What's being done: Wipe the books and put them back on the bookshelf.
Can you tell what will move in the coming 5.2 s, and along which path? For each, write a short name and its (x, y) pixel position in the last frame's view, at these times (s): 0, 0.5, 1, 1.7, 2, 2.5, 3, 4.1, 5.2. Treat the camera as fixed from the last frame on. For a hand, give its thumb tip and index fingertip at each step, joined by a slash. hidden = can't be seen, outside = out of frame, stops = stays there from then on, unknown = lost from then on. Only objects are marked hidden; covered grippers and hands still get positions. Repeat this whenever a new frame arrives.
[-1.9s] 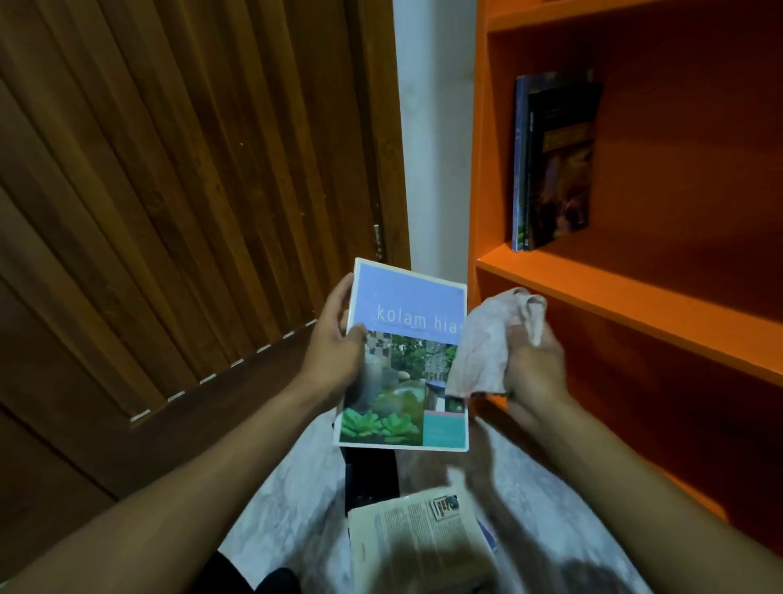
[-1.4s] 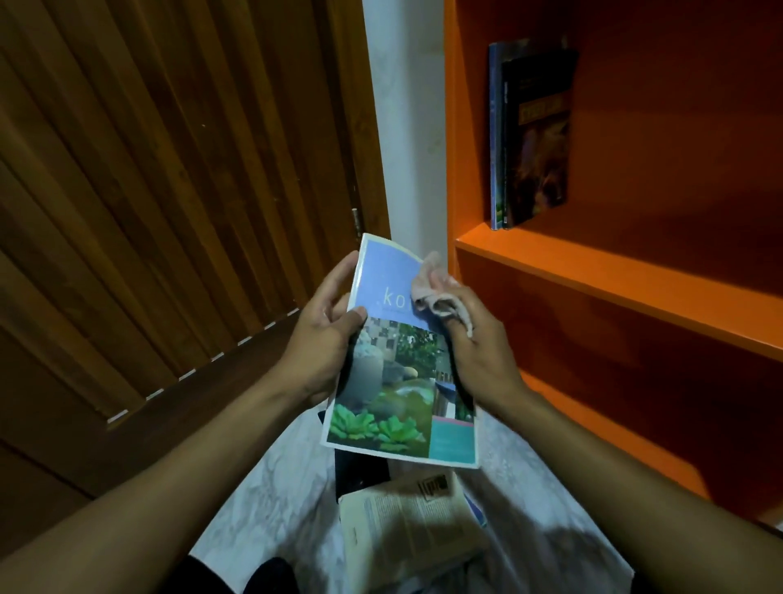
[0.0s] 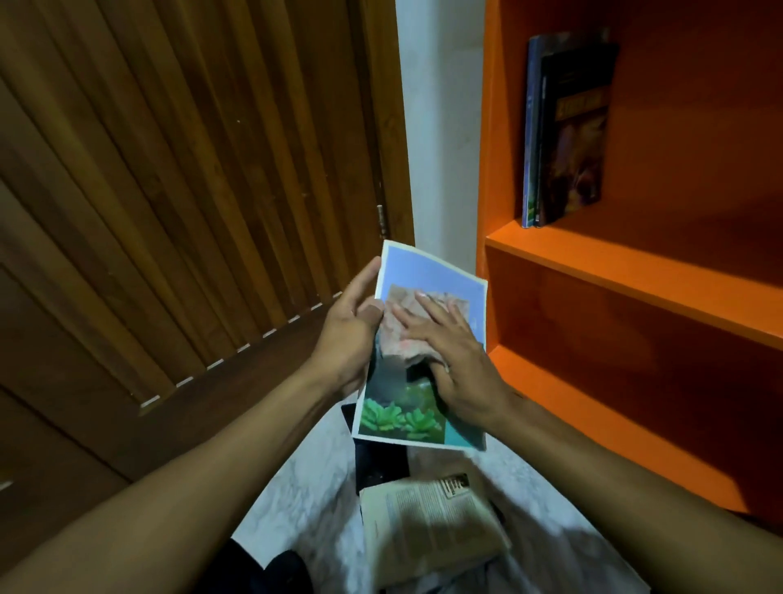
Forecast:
white and pink cloth: (414, 328) (373, 444) (460, 396) (550, 250) (615, 203) (691, 179) (650, 205) (448, 380) (506, 361)
light blue 'kolam hias' book: (420, 349) (376, 321) (402, 326) (498, 204) (597, 127) (594, 128) (598, 126) (579, 138) (579, 138)
pale green 'Kompilasi Hukum Telematika' book: (431, 529) (431, 529) (431, 529) (431, 529) hidden hidden hidden (443, 516) (425, 426)
left hand: (385, 303)/(385, 262) (326, 292)/(316, 251) (349, 276)/(357, 248) (425, 261)/(426, 262) (513, 194)/(512, 194) (541, 190)/(554, 182) (544, 182)/(535, 179) (412, 519)/(400, 475) (406, 405)/(397, 406)
right hand: (435, 354)/(396, 313) (410, 444)/(369, 445) (447, 352)/(448, 330) (560, 196)/(573, 189) (640, 141)/(656, 142) (722, 119)/(730, 125) (674, 152)/(675, 164) (458, 347)/(455, 346) (517, 339)/(506, 336)

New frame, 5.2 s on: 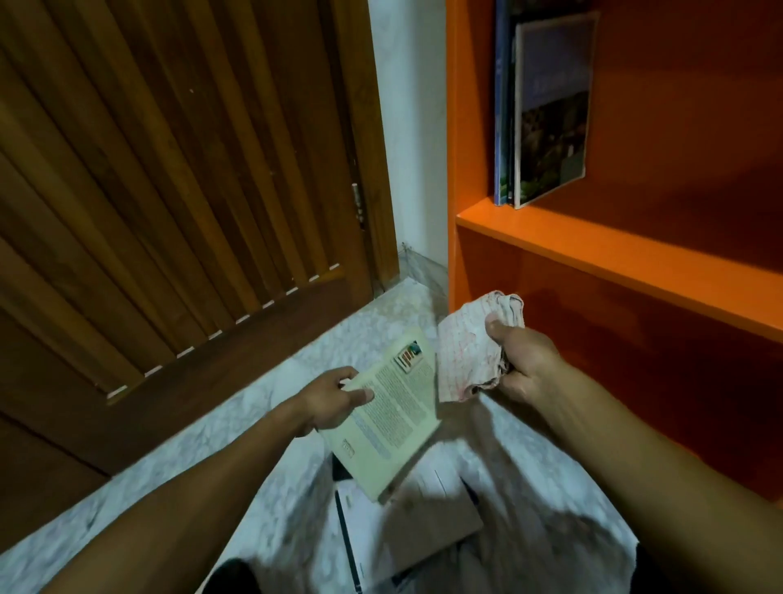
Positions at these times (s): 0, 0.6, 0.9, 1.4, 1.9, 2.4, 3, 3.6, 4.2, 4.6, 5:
white and pink cloth: (472, 345) (452, 271) (384, 358) (453, 265) (382, 317) (343, 414) (421, 398) (437, 332) (404, 334) (483, 259) (403, 331)
pale green 'Kompilasi Hukum Telematika' book: (385, 414) (389, 335) (374, 295) (389, 352) (395, 356) (348, 309) (361, 321) (385, 327) (379, 340) (393, 388) (372, 351)
left hand: (373, 392)/(365, 393) (357, 313)/(367, 311) (333, 295)/(348, 294) (352, 324)/(368, 336) (353, 337)/(370, 353) (300, 309)/(322, 312) (307, 313)/(332, 317) (405, 312)/(372, 263) (345, 285)/(343, 285) (363, 316)/(349, 267) (327, 285)/(311, 247)
right hand: (484, 323)/(474, 320) (444, 303)/(432, 261) (401, 382)/(367, 357) (458, 260)/(449, 250) (387, 343)/(364, 314) (369, 429)/(332, 431) (427, 343)/(406, 353) (396, 353)/(411, 322) (414, 354)/(394, 329) (486, 286)/(478, 235) (426, 367)/(390, 334)

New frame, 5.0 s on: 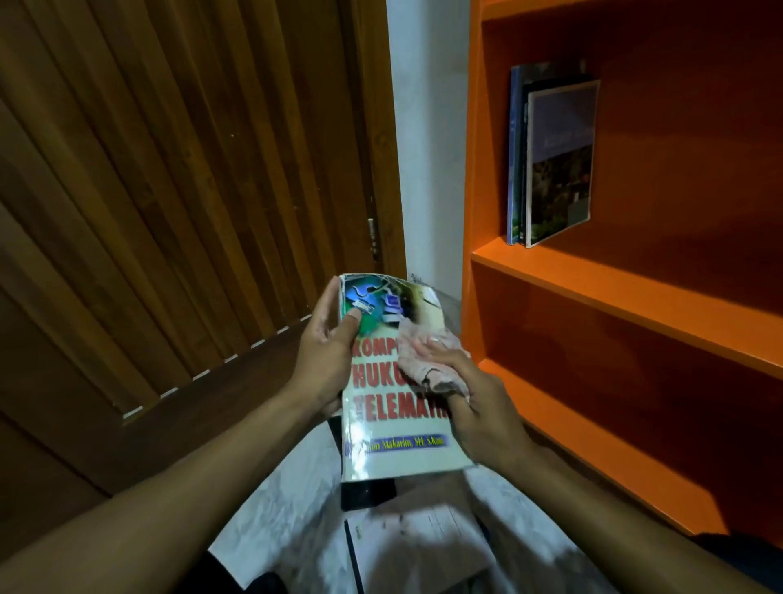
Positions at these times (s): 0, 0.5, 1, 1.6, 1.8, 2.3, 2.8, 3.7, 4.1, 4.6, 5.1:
white and pink cloth: (428, 359) (417, 420) (381, 331) (398, 436) (430, 429) (504, 343) (622, 208) (644, 226) (518, 310) (425, 412) (433, 407)
pale green 'Kompilasi Hukum Telematika' book: (398, 377) (351, 373) (385, 411) (339, 359) (367, 360) (429, 289) (550, 172) (577, 167) (577, 185) stops
left hand: (358, 314)/(343, 278) (308, 314)/(291, 278) (354, 330)/(348, 297) (289, 310)/(266, 293) (319, 301)/(304, 278) (407, 307)/(405, 270) (533, 188)/(522, 174) (549, 185)/(539, 176) (455, 272)/(452, 259) (392, 477)/(387, 464) (418, 540)/(394, 483)
right hand: (450, 393)/(417, 361) (437, 405)/(410, 399) (392, 356)/(369, 314) (392, 407)/(380, 401) (408, 381)/(405, 368) (486, 307)/(486, 290) (613, 151)/(631, 143) (646, 177)/(651, 179) (516, 275)/(516, 284) (416, 378)/(421, 387) (430, 376)/(440, 387)

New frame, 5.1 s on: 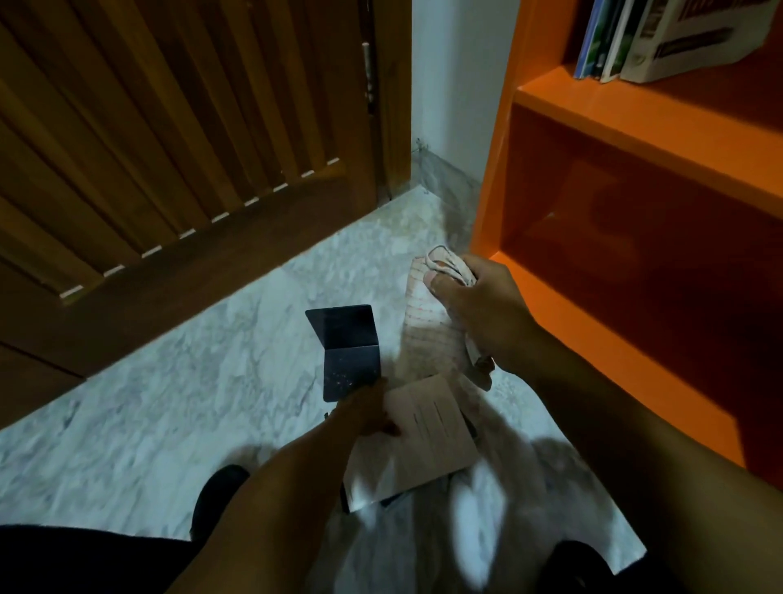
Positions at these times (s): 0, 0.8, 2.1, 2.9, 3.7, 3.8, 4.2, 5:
white and pink cloth: (434, 316) (480, 289) (371, 341) (443, 247) (414, 340) (434, 345) (438, 390) (387, 301)
white 'Allah' book: (407, 443) (383, 402) (311, 241) (468, 382) (179, 144) (165, 149) (329, 303) (280, 315)
left hand: (402, 435)/(380, 379) (385, 321)/(374, 320) (292, 198)/(306, 218) (399, 259)/(411, 275) (231, 161)/(260, 166) (239, 167)/(270, 172) (324, 211)/(300, 187) (314, 207)/(262, 143)
right hand: (433, 274)/(447, 291) (498, 263)/(482, 264) (401, 374)/(359, 342) (447, 278)/(422, 210) (440, 309)/(420, 291) (463, 293)/(436, 283) (429, 301)/(431, 269) (389, 334)/(366, 288)

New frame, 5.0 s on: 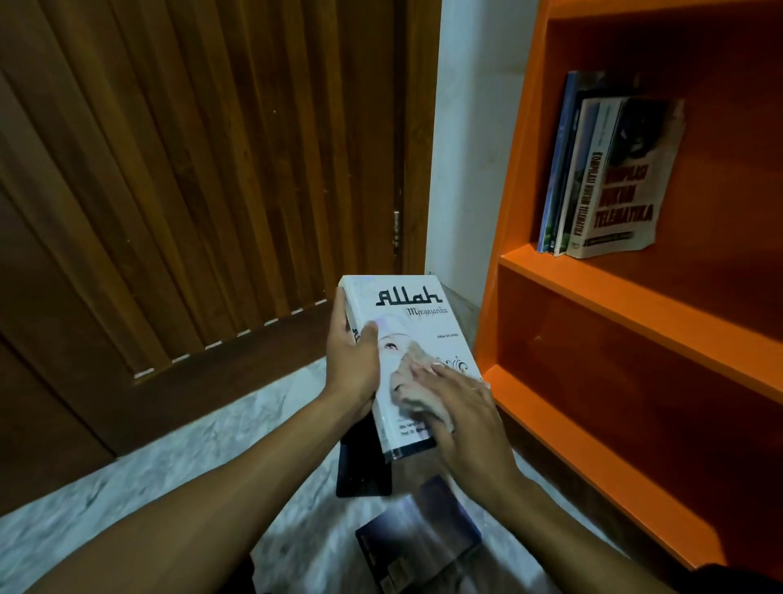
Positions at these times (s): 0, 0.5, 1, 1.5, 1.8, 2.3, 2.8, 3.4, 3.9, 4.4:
white and pink cloth: (418, 383) (515, 316) (422, 407) (452, 374) (443, 324) (389, 417) (416, 441) (505, 369) (665, 231) (748, 238)
white 'Allah' book: (410, 361) (444, 416) (398, 369) (386, 383) (448, 459) (406, 380) (361, 350) (472, 300) (653, 153) (674, 158)
left hand: (372, 322)/(345, 283) (403, 352)/(402, 307) (351, 320)/(337, 286) (346, 323)/(338, 285) (414, 366)/(423, 330) (359, 331)/(353, 299) (319, 302)/(301, 277) (407, 308)/(407, 278) (547, 224)/(538, 219) (594, 212)/(589, 201)
right hand: (419, 407)/(406, 374) (515, 327)/(507, 300) (429, 434)/(399, 408) (471, 353)/(458, 341) (460, 351)/(438, 309) (405, 448)/(373, 425) (423, 421)/(409, 411) (496, 328)/(494, 322) (688, 175)/(715, 169) outside/(774, 201)

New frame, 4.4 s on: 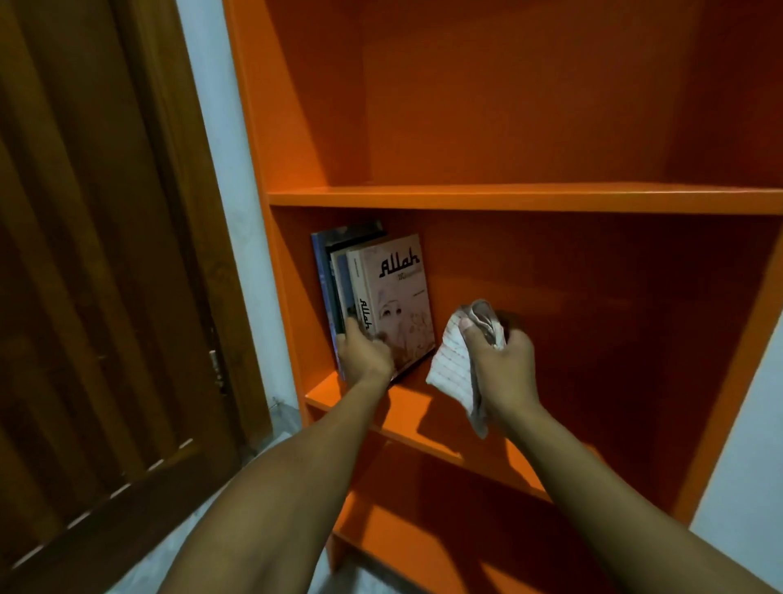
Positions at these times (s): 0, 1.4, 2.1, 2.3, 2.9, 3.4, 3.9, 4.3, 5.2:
white and pink cloth: (461, 364) outside outside outside outside outside (317, 505) outside (248, 563)
white 'Allah' book: (395, 306) (378, 329) stops
left hand: (372, 341)/(366, 331) outside outside outside outside outside/(178, 573) outside/(181, 590) outside/(163, 589) outside
right hand: (462, 318)/(470, 328) (249, 557)/(250, 562) (262, 564)/(264, 559) (278, 573)/(276, 563) (297, 568)/(289, 576) (262, 587)/(259, 561) (315, 504)/(308, 486) outside (255, 581)/(227, 529)

